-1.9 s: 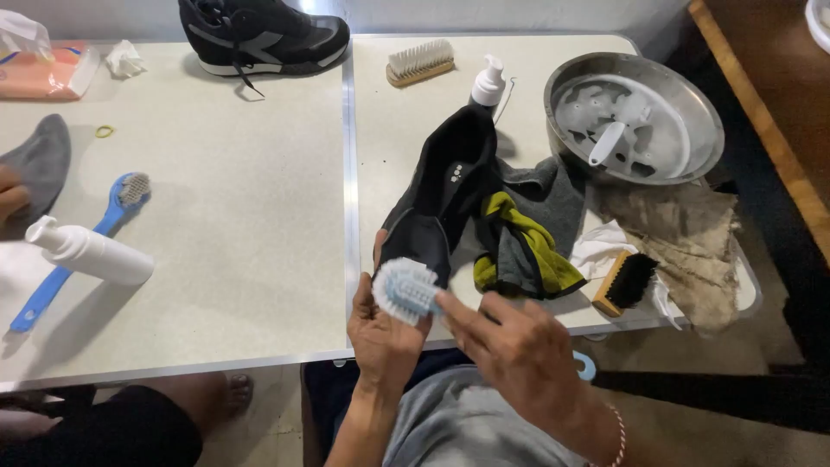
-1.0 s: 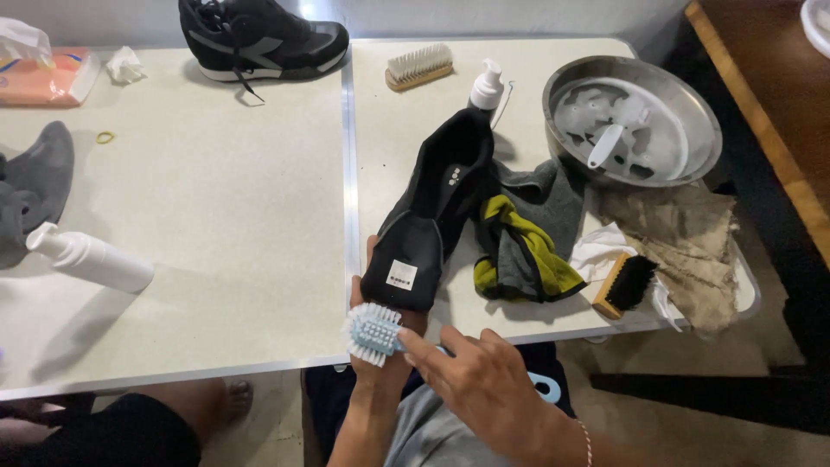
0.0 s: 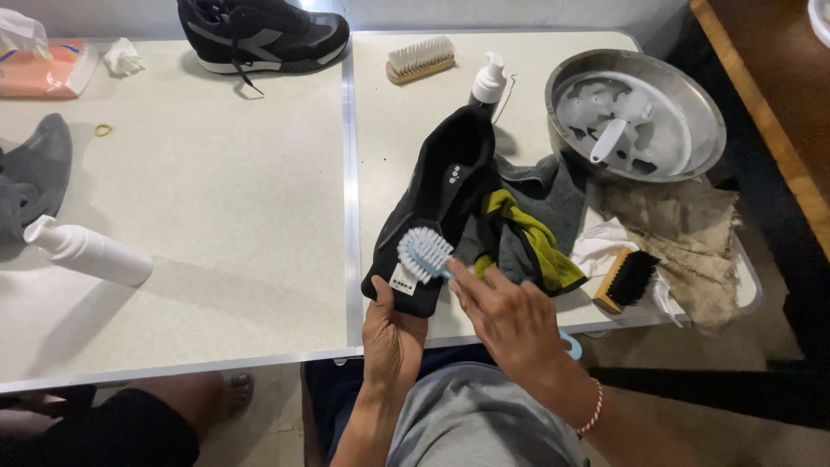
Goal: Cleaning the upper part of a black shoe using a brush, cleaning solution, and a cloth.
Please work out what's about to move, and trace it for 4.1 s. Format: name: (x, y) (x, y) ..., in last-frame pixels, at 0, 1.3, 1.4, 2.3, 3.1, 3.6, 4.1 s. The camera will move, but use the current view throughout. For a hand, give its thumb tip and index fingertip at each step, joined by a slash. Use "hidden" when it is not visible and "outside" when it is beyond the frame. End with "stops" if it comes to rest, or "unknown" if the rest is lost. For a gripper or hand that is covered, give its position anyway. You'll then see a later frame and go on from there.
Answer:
light blue scrub brush with white bristles: (480, 289) (499, 344) (503, 301) (505, 328) (473, 275) (464, 273) (455, 269)
left hand: (375, 278)/(403, 247) (373, 280)/(395, 251) (374, 280)/(396, 250) (370, 278)/(396, 251) (363, 272)/(388, 246) (361, 273)/(386, 245) (363, 267)/(382, 240)
right hand: (456, 287)/(451, 259) (472, 347)/(460, 318) (478, 302)/(470, 269) (479, 330)/(467, 301) (445, 266)/(443, 240) (436, 265)/(434, 239) (424, 265)/(423, 249)

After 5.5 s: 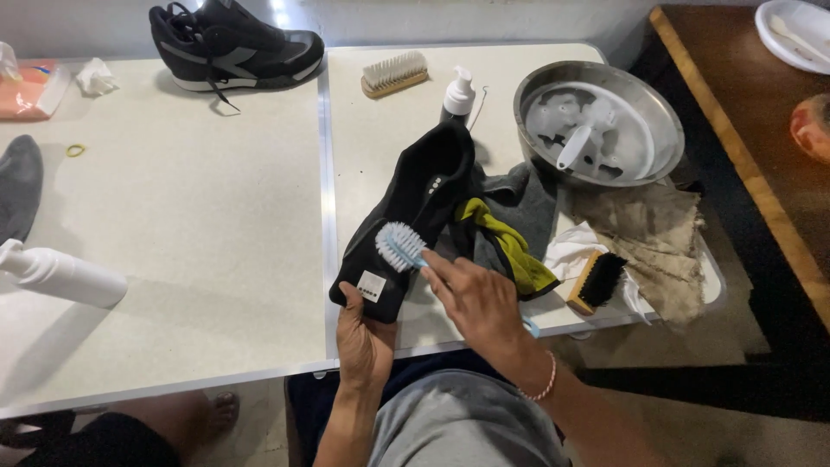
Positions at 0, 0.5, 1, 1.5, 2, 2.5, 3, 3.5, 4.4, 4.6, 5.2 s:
light blue scrub brush with white bristles: (453, 279) (458, 283) (462, 285) (459, 283) (460, 279) (449, 276) (434, 281) (431, 289) (458, 332) (467, 315) (449, 265)
left hand: (343, 282)/(368, 254) (341, 283)/(366, 253) (339, 281)/(364, 250) (339, 283)/(366, 254) (342, 283)/(367, 253) (343, 287)/(363, 258) (345, 283)/(361, 253) (357, 284)/(365, 257) (346, 288)/(384, 300) (363, 285)/(372, 253) (395, 297)/(387, 266)
right hand: (427, 274)/(425, 250) (433, 277)/(431, 253) (437, 280)/(434, 256) (433, 276)/(430, 253) (434, 271)/(432, 249) (421, 269)/(417, 242) (406, 276)/(404, 250) (400, 284)/(398, 262) (429, 338)/(419, 301) (435, 315)/(425, 284) (421, 261)/(417, 234)

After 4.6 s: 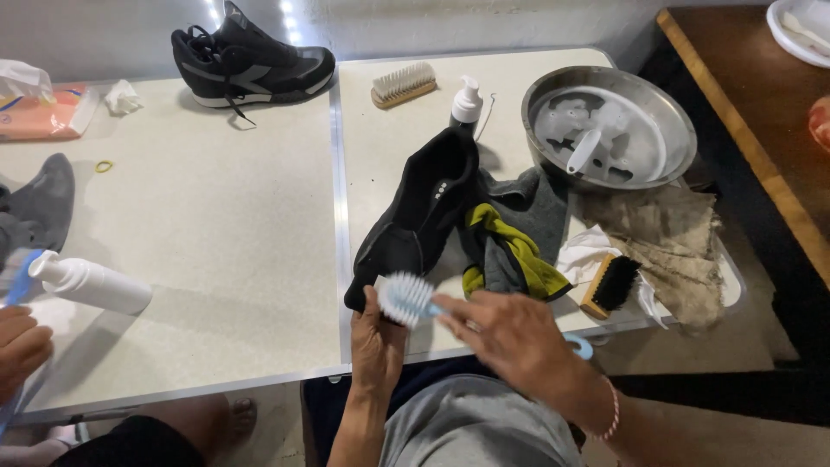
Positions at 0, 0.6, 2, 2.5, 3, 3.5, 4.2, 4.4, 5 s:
light blue scrub brush with white bristles: (477, 319) (459, 270) (478, 283) (462, 289) (428, 262) (450, 252) (422, 265) (431, 248) (442, 247)
left hand: (375, 291)/(384, 259) (406, 302)/(399, 272) (363, 284)/(382, 257) (359, 290)/(375, 263) (387, 274)/(382, 267) (389, 289)/(382, 281) (386, 301)/(384, 277) (390, 305)/(383, 280) (401, 318)/(394, 295)
right hand: (445, 319)/(435, 289) (431, 266)/(427, 240) (450, 276)/(451, 254) (433, 282)/(436, 260) (386, 257)/(429, 271) (413, 246)/(460, 264) (381, 272)/(428, 273) (392, 254)/(436, 258) (403, 253)/(449, 255)

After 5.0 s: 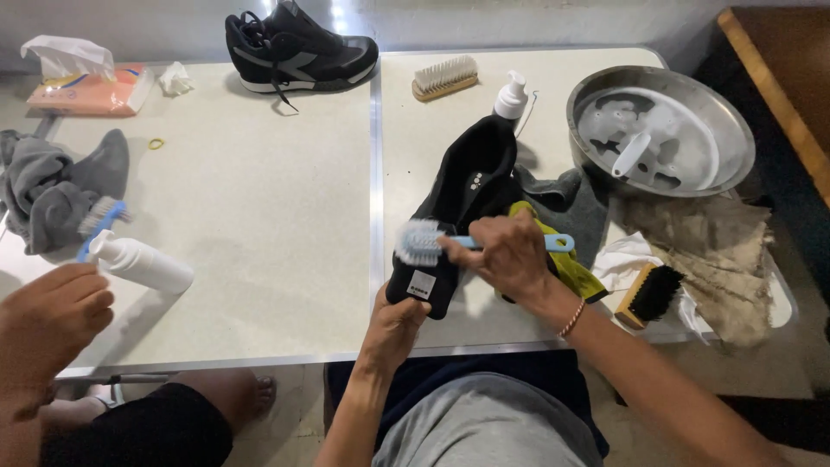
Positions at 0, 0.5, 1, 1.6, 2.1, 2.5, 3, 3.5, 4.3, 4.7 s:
black shoe with white tongue label: (455, 211) (464, 227) (462, 229) (457, 225) (465, 223) (463, 222) (463, 222) (465, 225) stops
light blue scrub brush with white bristles: (480, 243) (502, 259) (506, 286) (512, 286) (507, 272) (487, 277) (479, 285) (508, 247) (514, 328) (509, 321)
left hand: (433, 310)/(429, 287) (428, 328)/(422, 308) (427, 323)/(422, 302) (425, 291)/(431, 273) (437, 310)/(434, 278) (444, 313)/(437, 283) (440, 310)/(443, 291) (445, 310)/(440, 281) (421, 283)/(434, 268) (417, 285)/(432, 268)
right hand: (441, 246)/(485, 252) (466, 260)/(510, 268) (464, 290)/(513, 295) (477, 288)/(519, 296) (467, 271)/(514, 285) (445, 276)/(492, 287) (434, 291)/(482, 293) (468, 239)/(518, 259) (485, 317)/(520, 339) (476, 313)/(510, 333)

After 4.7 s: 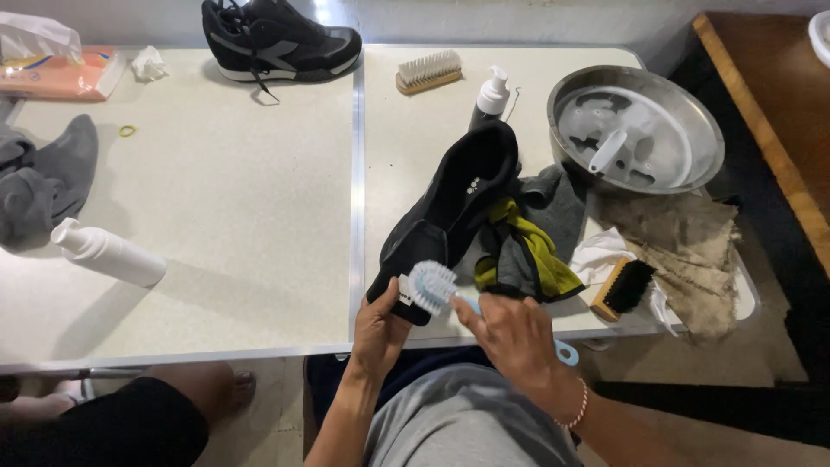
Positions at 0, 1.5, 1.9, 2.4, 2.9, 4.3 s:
light blue scrub brush with white bristles: (486, 315) (495, 288) (493, 277) (472, 278) (466, 297) (645, 204)
left hand: (395, 279)/(411, 262) (393, 270)/(409, 256) (393, 266)/(408, 255) (415, 285)/(409, 252) (411, 300)/(406, 258) (409, 278)/(411, 255)
right hand: (455, 307)/(487, 327) (464, 283)/(499, 305) (463, 268)/(504, 297) (437, 271)/(480, 294) (425, 287)/(473, 311) (621, 195)/(618, 216)

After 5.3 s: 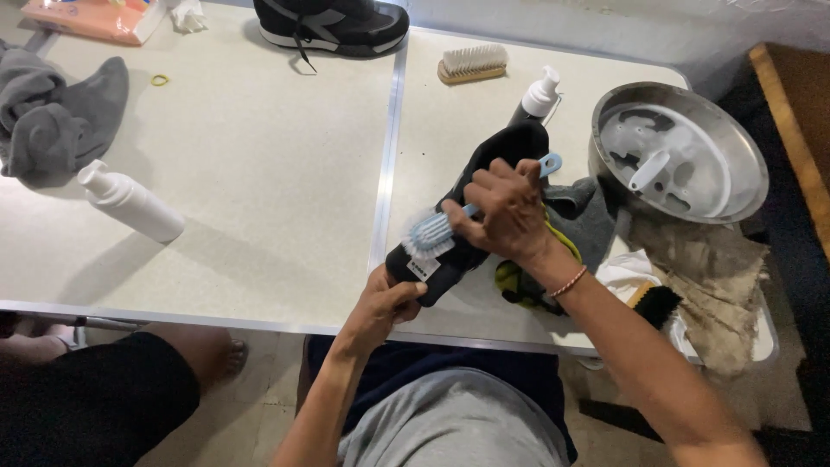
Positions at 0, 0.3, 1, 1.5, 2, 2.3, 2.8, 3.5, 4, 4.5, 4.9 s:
black shoe with white tongue label: (463, 208) (463, 210) (462, 223) (462, 227) (466, 216) (468, 217) (468, 217) (469, 218) stops
light blue scrub brush with white bristles: (477, 206) (476, 206) (502, 188) (538, 178) (519, 208) (517, 219) (502, 241) (517, 227) (730, 164) (714, 199) (721, 204)
left hand: (427, 288)/(428, 276) (426, 292)/(433, 281) (423, 298)/(426, 285) (423, 300)/(427, 288) (406, 246)/(436, 256) (401, 246)/(428, 250) (401, 254)/(425, 258) (403, 247)/(427, 251) (414, 264)/(437, 256) (423, 271)/(436, 251) (428, 266)/(438, 257)
right hand: (445, 205)/(480, 213) (443, 205)/(477, 211) (463, 189)/(499, 195) (498, 182)/(532, 186) (476, 211)/(511, 214) (474, 218)/(512, 225) (456, 248)/(492, 249) (477, 223)/(512, 236) (720, 143)/(725, 166) (696, 191)/(724, 204) (563, 255)/(571, 245)

